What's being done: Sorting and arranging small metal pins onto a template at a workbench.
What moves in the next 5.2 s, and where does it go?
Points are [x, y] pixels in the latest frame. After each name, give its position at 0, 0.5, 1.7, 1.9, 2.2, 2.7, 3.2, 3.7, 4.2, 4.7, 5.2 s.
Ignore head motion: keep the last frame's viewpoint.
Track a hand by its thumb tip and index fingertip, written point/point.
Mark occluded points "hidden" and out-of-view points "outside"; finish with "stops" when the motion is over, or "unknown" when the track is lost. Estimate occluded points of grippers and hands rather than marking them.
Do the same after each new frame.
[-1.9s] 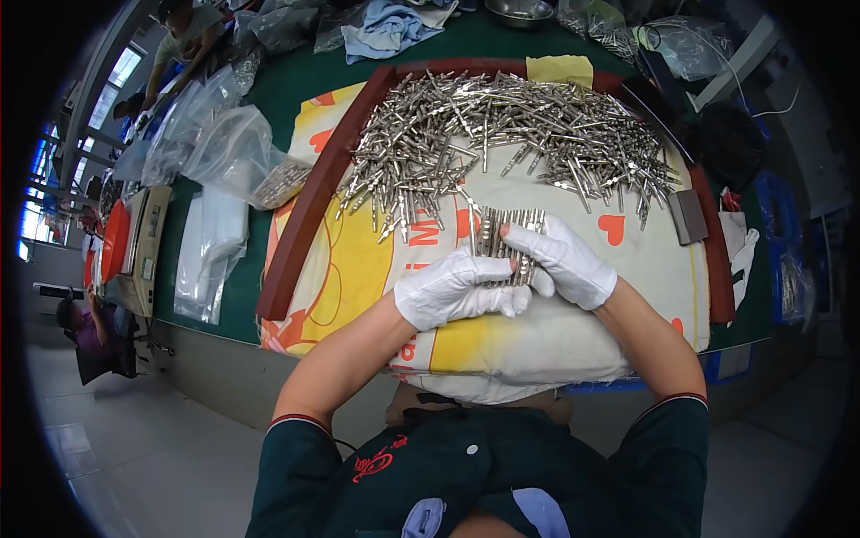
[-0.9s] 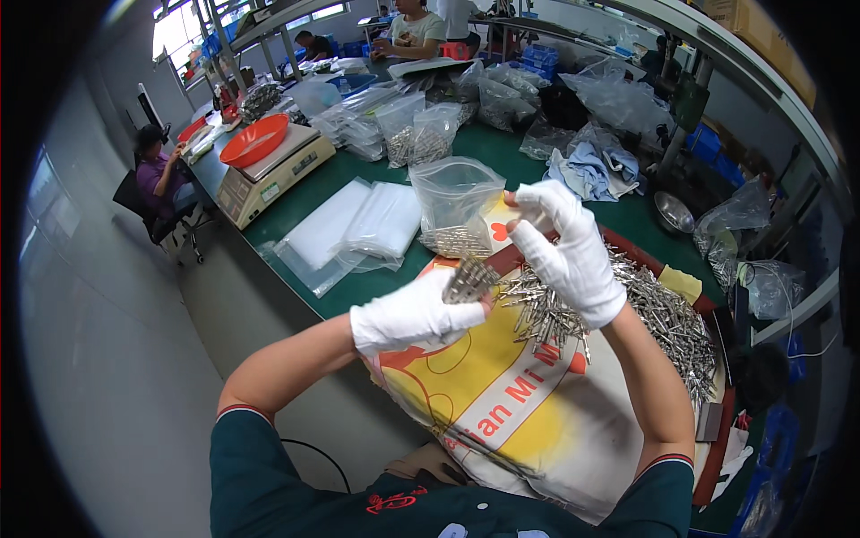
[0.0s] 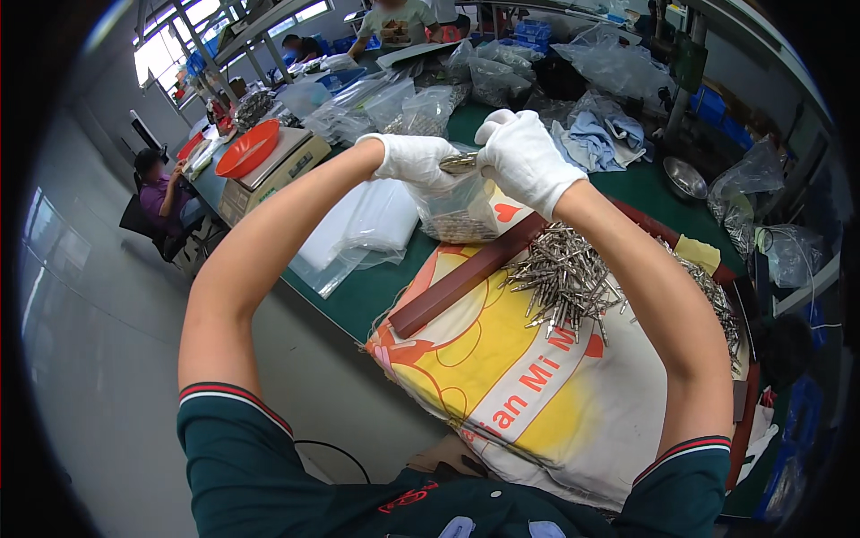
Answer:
bundle of metal pins: [458, 163] [449, 205] [461, 216] [472, 223] hidden hidden hidden hidden hidden hidden hidden
handful of metal pins: hidden hidden hidden hidden hidden hidden hidden hidden [541, 298] [557, 317] [566, 341]
left hand: [451, 188]/[455, 189] [420, 215]/[426, 206] [462, 198]/[470, 196] [434, 166]/[452, 167] [404, 193]/[405, 188] [388, 193]/[382, 189] [354, 219]/[356, 186] [505, 281]/[509, 262] [527, 284]/[518, 274] [541, 312]/[534, 308] [549, 333]/[551, 319]
right hand: [487, 169]/[485, 165] [487, 172]/[481, 168] [481, 164]/[481, 164] [497, 166]/[493, 162] [502, 166]/[498, 165] [486, 157]/[482, 159] [601, 246]/[595, 230] [558, 306]/[576, 302] [546, 298]/[568, 297] [546, 325]/[570, 322] [552, 346]/[583, 347]

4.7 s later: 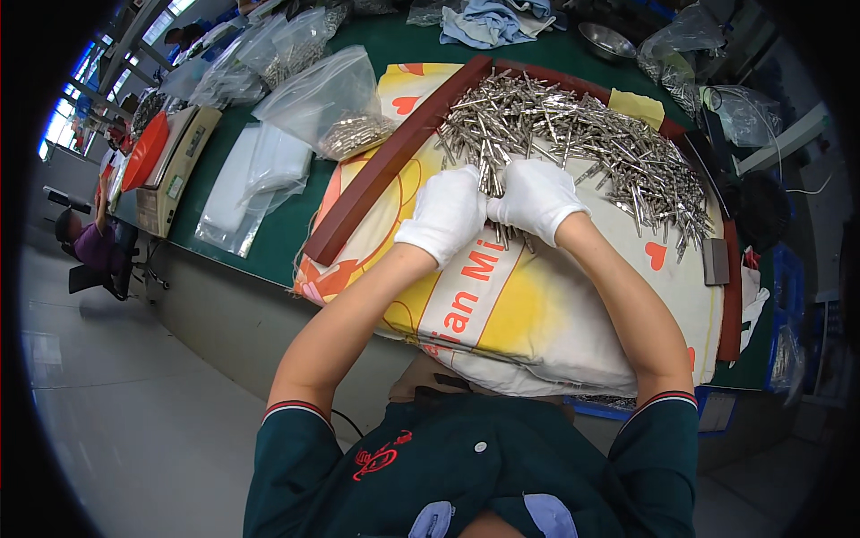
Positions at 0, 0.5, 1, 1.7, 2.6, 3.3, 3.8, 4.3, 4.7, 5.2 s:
handful of metal pins: [493, 196] [511, 219] [544, 278] [556, 302] [537, 285] [536, 281] [531, 283] [534, 284] [534, 284] [533, 293]
left hand: [473, 194]/[464, 192] [488, 214]/[487, 200] [529, 283]/[528, 266] [553, 330]/[557, 249] [435, 298]/[424, 271] [498, 256]/[508, 244] [497, 271]/[500, 258] [468, 257]/[491, 238] [468, 232]/[495, 226] [522, 337]/[556, 248]
right hand: [481, 205]/[509, 198] [494, 227]/[532, 222] [544, 286]/[559, 293] [577, 331]/[576, 320] [618, 333]/[641, 327] [557, 303]/[575, 312] [550, 278]/[560, 288] [546, 234]/[541, 228] [576, 287]/[576, 288] [546, 318]/[568, 284]

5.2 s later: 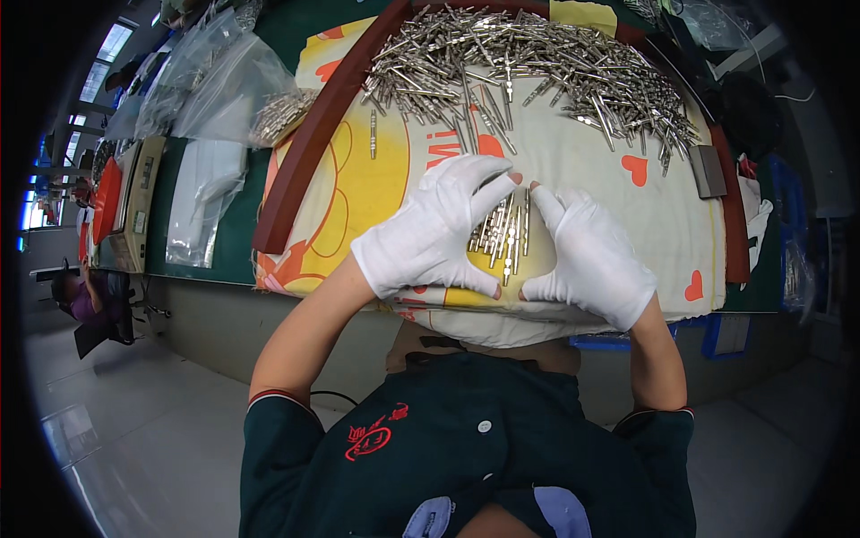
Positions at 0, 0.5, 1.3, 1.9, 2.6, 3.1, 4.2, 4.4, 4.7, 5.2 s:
handful of metal pins: [500, 231] [496, 238] [478, 229] [478, 229] [490, 232] [503, 239] [461, 222] [458, 221] [431, 216] [431, 216]
few metal pins: hidden hidden [498, 106] [544, 197] [531, 233] [529, 236] hidden hidden hidden hidden
single metal pin: hidden hidden [471, 143] [420, 177] hidden hidden hidden hidden hidden hidden
left hand: [495, 284]/[513, 177] [503, 294]/[510, 191] [442, 153]/[460, 126] [415, 212]/[425, 198] [485, 293]/[481, 177] [506, 300]/[523, 193] [458, 287]/[462, 178] [464, 282]/[465, 189] [410, 150]/[384, 134] [420, 110]/[391, 112]
right hand: [520, 258]/[538, 215] [526, 267]/[527, 215] [496, 126]/[522, 125] [558, 218]/[567, 221] [533, 261]/[531, 178] [544, 252]/[541, 197] [503, 257]/[501, 225] [510, 208]/[515, 193] [471, 102]/[472, 97] [443, 74]/[445, 70]

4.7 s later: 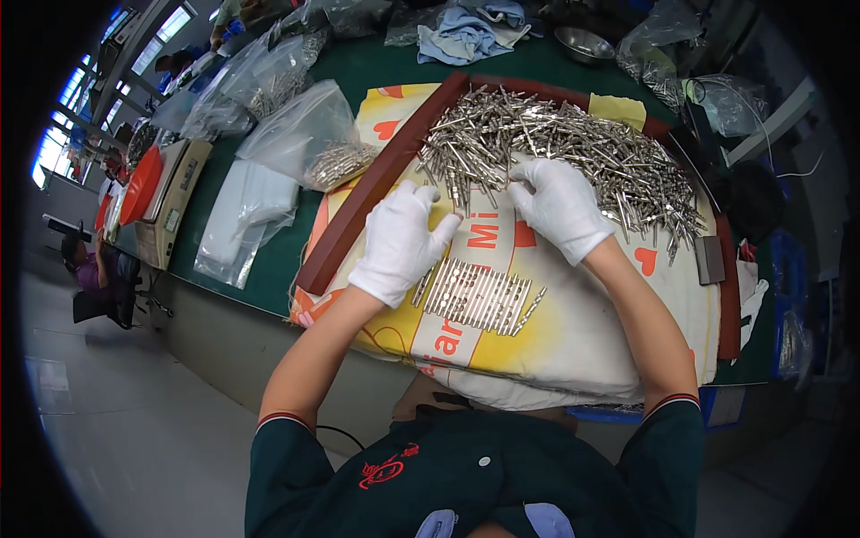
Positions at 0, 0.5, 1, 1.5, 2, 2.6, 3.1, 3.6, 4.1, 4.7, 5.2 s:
handful of metal pins: hidden [477, 170] [486, 191] [537, 211] [579, 288] [559, 299] [555, 311] [562, 310] [552, 307] [557, 308] [548, 308]
left hand: [452, 224]/[430, 205] [462, 185]/[434, 181] [467, 183]/[457, 180] [526, 205]/[523, 205] [574, 292]/[564, 289] [549, 321]/[550, 251] [542, 360]/[565, 252] [557, 352]/[574, 256] [535, 355]/[535, 268] [517, 316]/[537, 307] [536, 356]/[546, 269]
right hand: [511, 189]/[512, 182] [487, 154]/[488, 149] [496, 178]/[503, 174] [532, 203]/[545, 216] [584, 287]/[596, 310] [590, 285]/[595, 275] [556, 348]/[574, 276] [572, 333]/[582, 265] [574, 345]/[582, 299] [577, 351]/[582, 314] [546, 345]/[567, 274]

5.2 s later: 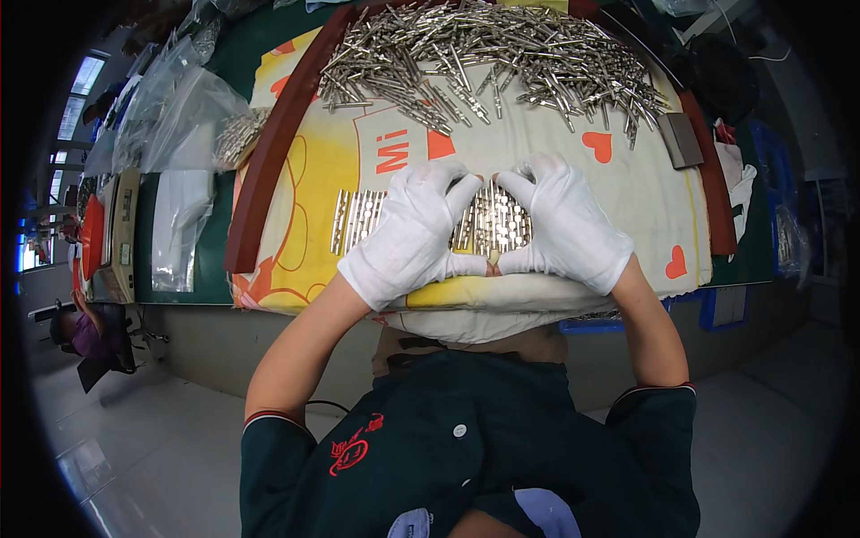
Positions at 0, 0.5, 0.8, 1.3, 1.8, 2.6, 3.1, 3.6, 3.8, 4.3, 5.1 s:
handful of metal pins: [361, 222] [361, 222] [361, 222] [388, 232] [363, 234] [365, 223] stops
handful of metal pins: [490, 221] [503, 224] [509, 225] [460, 234] [432, 239] [462, 221] [462, 221] hidden hidden hidden hidden
small bunch of metal pins: hidden hidden hidden hidden hidden [425, 105] [473, 114] [520, 205] [528, 210] [519, 207] [521, 220]
left hand: [486, 278]/[473, 176] [500, 278]/[502, 173] [511, 277]/[498, 175] [427, 286]/[435, 188] [392, 262]/[381, 178] [371, 258]/[345, 183] [365, 251]/[339, 188] [522, 261]/[509, 131] [529, 262]/[532, 145] [510, 264]/[499, 146] [506, 275]/[513, 166]
right hand: [498, 263]/[503, 177] [523, 263]/[531, 174] [517, 267]/[533, 188] [481, 296]/[441, 187] [448, 305]/[393, 208] [406, 120]/[450, 108] [480, 136]/[505, 137] [521, 195]/[542, 203] [539, 230]/[547, 212] [538, 186]/[529, 163] [518, 263]/[532, 177]

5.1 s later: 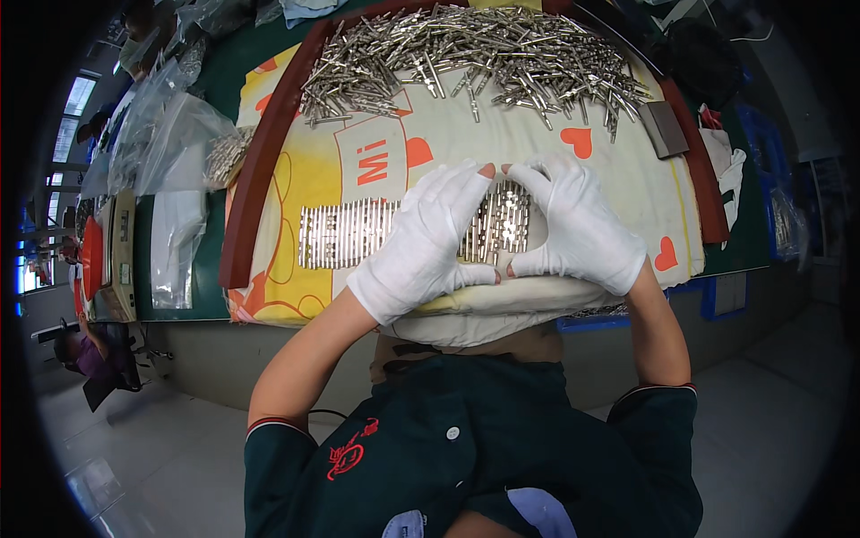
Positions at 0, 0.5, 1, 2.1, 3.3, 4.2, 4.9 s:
small bunch of metal pins: [503, 222] [502, 228] [522, 240] [511, 220] stops
left hand: [492, 277]/[490, 168] [503, 282]/[493, 166] [529, 302]/[552, 207] [436, 276]/[413, 173] [320, 262]/[279, 215] [328, 260]/[291, 218] [322, 259]/[287, 218]
right hand: [503, 265]/[513, 177] [503, 253]/[511, 187] [573, 183]/[574, 141] [555, 202]/[550, 182] [545, 101]/[542, 74] [531, 81]/[535, 76] [504, 101]/[503, 86]

